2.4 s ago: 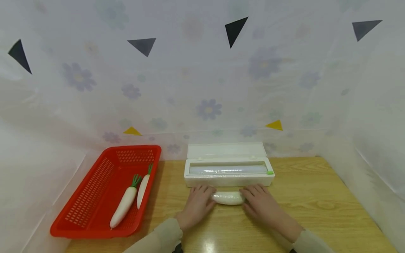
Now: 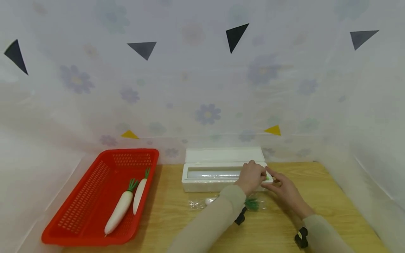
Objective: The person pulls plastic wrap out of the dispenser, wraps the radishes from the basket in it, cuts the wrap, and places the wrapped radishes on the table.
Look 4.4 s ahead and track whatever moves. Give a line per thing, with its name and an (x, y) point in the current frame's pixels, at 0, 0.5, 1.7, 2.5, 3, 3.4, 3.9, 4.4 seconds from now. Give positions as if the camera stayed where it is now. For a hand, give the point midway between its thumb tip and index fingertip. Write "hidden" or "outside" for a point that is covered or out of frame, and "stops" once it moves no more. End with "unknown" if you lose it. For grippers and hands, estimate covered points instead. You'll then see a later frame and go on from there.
green slide cutter tab: (266, 177) (264, 177) (221, 179) (203, 178) (195, 179) (192, 179) (190, 179) (187, 179)
left hand: (269, 179) (267, 179) (223, 180) (204, 180) (196, 181) (193, 180) (192, 181) (187, 180)

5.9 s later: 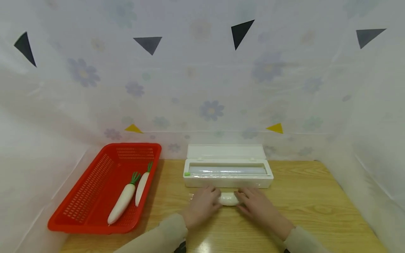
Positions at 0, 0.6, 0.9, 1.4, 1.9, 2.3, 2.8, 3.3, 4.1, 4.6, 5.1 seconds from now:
white radish in clear plastic wrap: (230, 199) (229, 197) (228, 198) (227, 200) (227, 200) (226, 202) (225, 201) (227, 205) (230, 220) (228, 216) (226, 212)
left hand: (222, 200) (220, 198) (219, 198) (220, 198) (220, 197) (217, 193) (192, 187) (211, 195) (222, 221) (220, 217) (219, 214)
right hand: (237, 200) (237, 196) (238, 199) (237, 203) (237, 201) (236, 204) (236, 202) (235, 205) (236, 220) (236, 215) (236, 214)

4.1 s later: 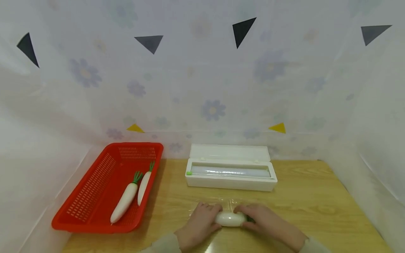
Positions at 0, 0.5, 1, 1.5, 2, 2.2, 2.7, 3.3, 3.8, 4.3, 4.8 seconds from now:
white radish in clear plastic wrap: (232, 219) (231, 216) (228, 211) (227, 207) (227, 205) (228, 206) (231, 224) (229, 218) (230, 213) (229, 209) (228, 207)
left hand: (224, 220) (222, 217) (221, 214) (220, 208) (219, 211) (218, 210) (219, 228) (219, 221) (218, 212) stops
right hand: (239, 219) (238, 215) (238, 214) (237, 208) (238, 205) (238, 205) (243, 226) (241, 218) (241, 210) (242, 211) (242, 206)

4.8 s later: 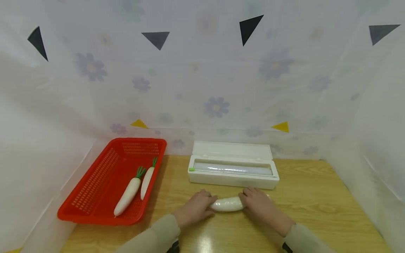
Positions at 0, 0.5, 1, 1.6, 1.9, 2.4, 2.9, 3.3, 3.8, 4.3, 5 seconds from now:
white radish in clear plastic wrap: (230, 204) (232, 218) (232, 215) (232, 208) (232, 206) (231, 203) (231, 205) (232, 206) (232, 202) (233, 202) (234, 208)
left hand: (218, 206) (218, 217) (217, 215) (216, 208) (217, 204) (216, 205) (216, 204) (216, 207) (210, 202) (211, 204) (215, 208)
right hand: (243, 203) (245, 219) (245, 215) (244, 207) (243, 205) (244, 206) (243, 206) (242, 205) (243, 205) (242, 205) (244, 210)

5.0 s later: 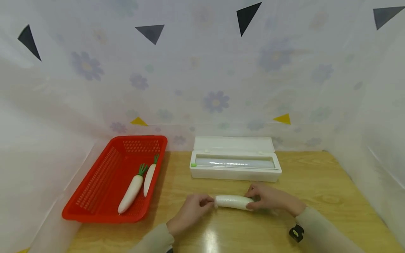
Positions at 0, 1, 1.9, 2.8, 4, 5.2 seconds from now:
left hand: (218, 203) (224, 194) (225, 197) (217, 198) (218, 196) (220, 202)
right hand: (247, 204) (245, 196) (251, 195) (263, 201) (260, 195) (258, 199)

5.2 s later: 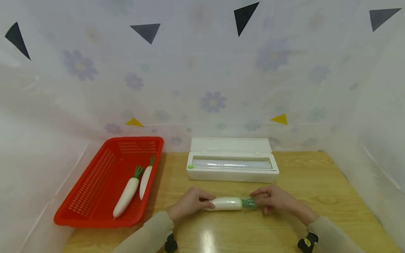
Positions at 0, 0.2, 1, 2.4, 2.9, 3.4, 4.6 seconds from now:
white radish in clear plastic wrap: (230, 204) (231, 204) (233, 213) (248, 220) (274, 224) hidden (315, 172)
left hand: (217, 203) (219, 205) (225, 216) (246, 230) (224, 208) (213, 202) (212, 204)
right hand: (255, 199) (255, 199) (254, 197) (250, 214) (276, 221) unknown

